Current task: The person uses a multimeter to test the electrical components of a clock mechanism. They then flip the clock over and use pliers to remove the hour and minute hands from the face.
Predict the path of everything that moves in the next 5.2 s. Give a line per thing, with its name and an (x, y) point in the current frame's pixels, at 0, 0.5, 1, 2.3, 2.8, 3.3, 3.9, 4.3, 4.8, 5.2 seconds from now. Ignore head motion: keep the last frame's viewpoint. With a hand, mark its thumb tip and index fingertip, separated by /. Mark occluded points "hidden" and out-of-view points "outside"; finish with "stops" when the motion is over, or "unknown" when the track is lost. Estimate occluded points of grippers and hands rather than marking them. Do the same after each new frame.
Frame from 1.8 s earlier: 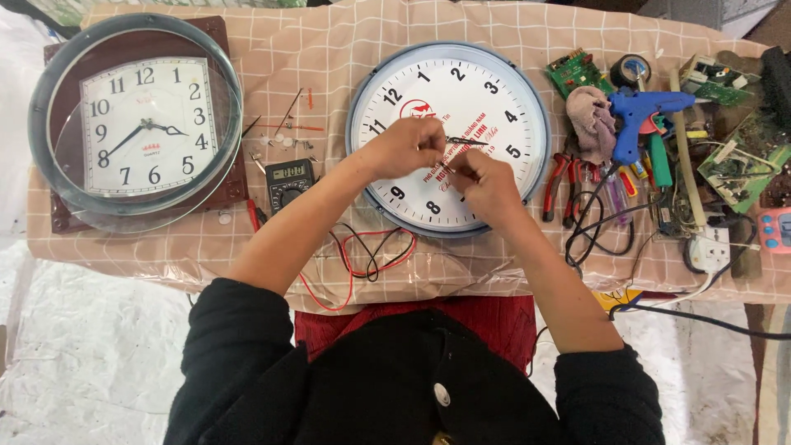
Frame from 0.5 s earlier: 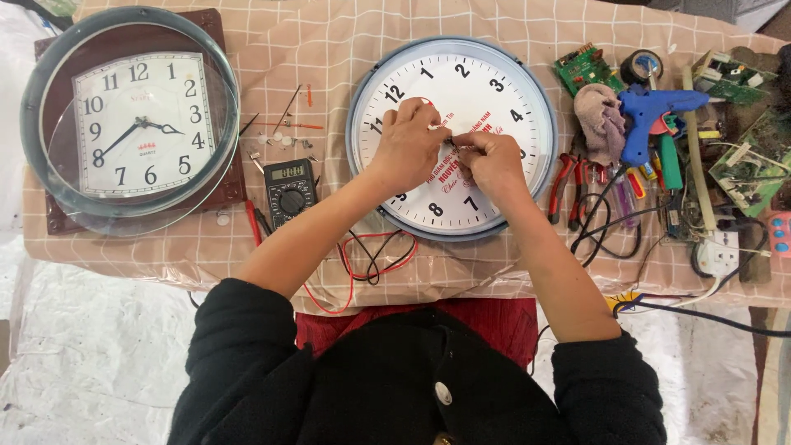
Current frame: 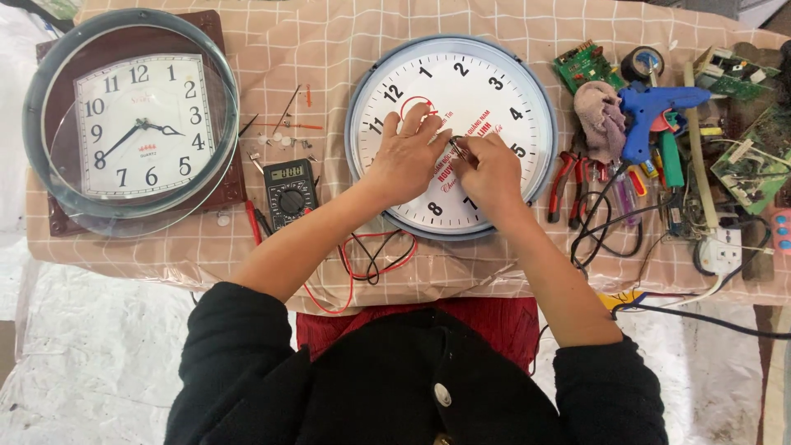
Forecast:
left hand: (429, 159)/(445, 136) (430, 155)/(444, 133) (434, 157)/(444, 136) (430, 156)/(434, 140) (428, 159)/(434, 139) (429, 159)/(435, 140) (437, 148)/(439, 140) (440, 135)/(438, 137) (439, 130)/(441, 135) (449, 132)/(443, 132)
right hand: (457, 155)/(458, 142) (462, 155)/(457, 146) (466, 153)/(454, 139) (454, 154)/(451, 138) (455, 154)/(450, 138) (456, 153)/(448, 137) (456, 149)/(446, 134) (455, 151)/(445, 131) (455, 154)/(460, 148) (450, 156)/(461, 154)

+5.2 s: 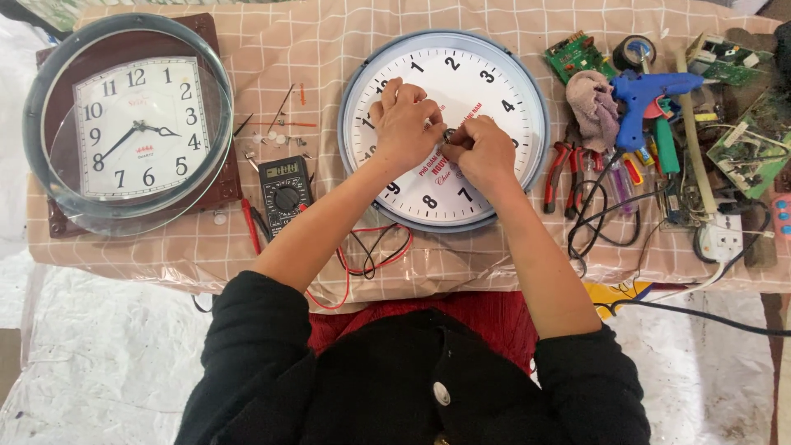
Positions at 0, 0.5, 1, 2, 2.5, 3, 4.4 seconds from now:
left hand: (441, 126)/(436, 126) (437, 123)/(437, 126) (436, 121)/(436, 127) (434, 122)/(436, 129) (433, 120)/(436, 128) (431, 119)/(434, 127) (416, 164)/(421, 139)
right hand: (442, 150)/(454, 148) (449, 149)/(455, 149) (449, 144)/(454, 147) (452, 147)/(454, 148) (451, 143)/(454, 147) (447, 142)/(441, 131) (446, 143)/(449, 139)

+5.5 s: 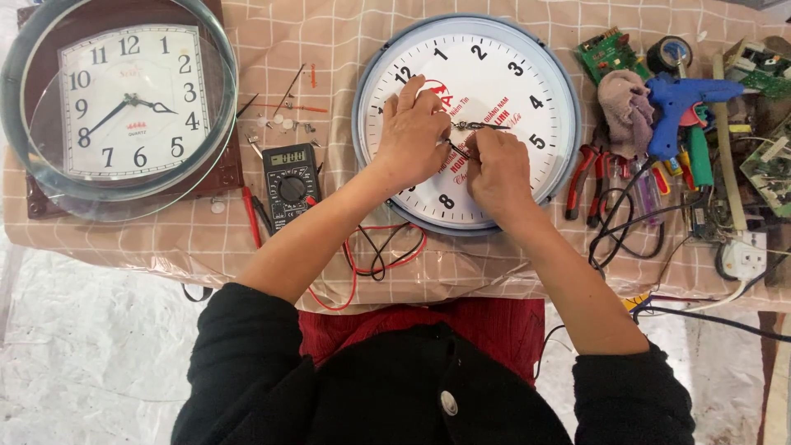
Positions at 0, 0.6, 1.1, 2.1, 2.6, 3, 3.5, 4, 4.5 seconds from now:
black ornate minute hand: (459, 150) (466, 145) (474, 133) (479, 133) (479, 132) (477, 133) (475, 131) (473, 131) (479, 132)
left hand: (442, 147)/(442, 137) (458, 136)/(449, 138) (444, 124)/(460, 123) (461, 120)/(460, 130) (460, 119)/(458, 128) (457, 118)/(458, 130) (450, 121)/(459, 129) (455, 120)/(458, 128) (445, 136)/(452, 139)
right hand: (480, 159)/(478, 153) (473, 155)/(468, 151) (478, 140)/(471, 128) (479, 140)/(482, 140) (479, 140)/(481, 139) (478, 141)/(479, 139) (480, 138)/(467, 127) (481, 139)/(466, 127) (481, 142)/(482, 135)

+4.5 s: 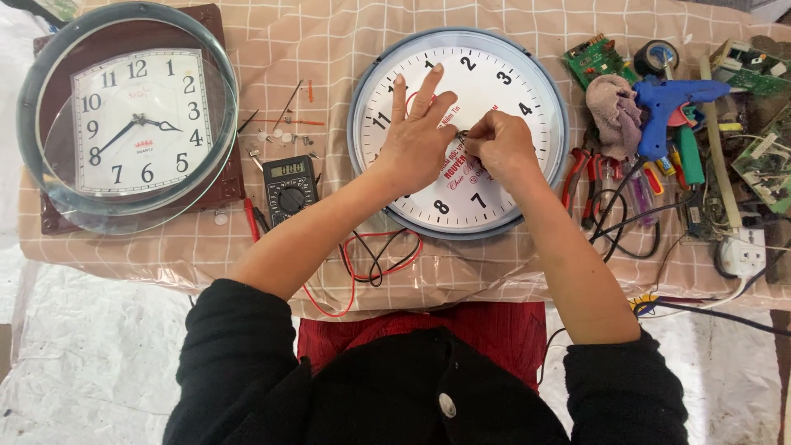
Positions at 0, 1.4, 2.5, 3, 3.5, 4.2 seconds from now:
black ornate minute hand: (468, 138) (456, 160) (463, 166) stops
left hand: (435, 143)/(442, 145) (425, 142)/(445, 135) (434, 142)/(450, 132) stops
right hand: (471, 148)/(472, 141) (452, 181)/(462, 155) (454, 180)/(458, 155) (447, 186)/(457, 157) (449, 183)/(459, 154) (444, 190)/(455, 154)

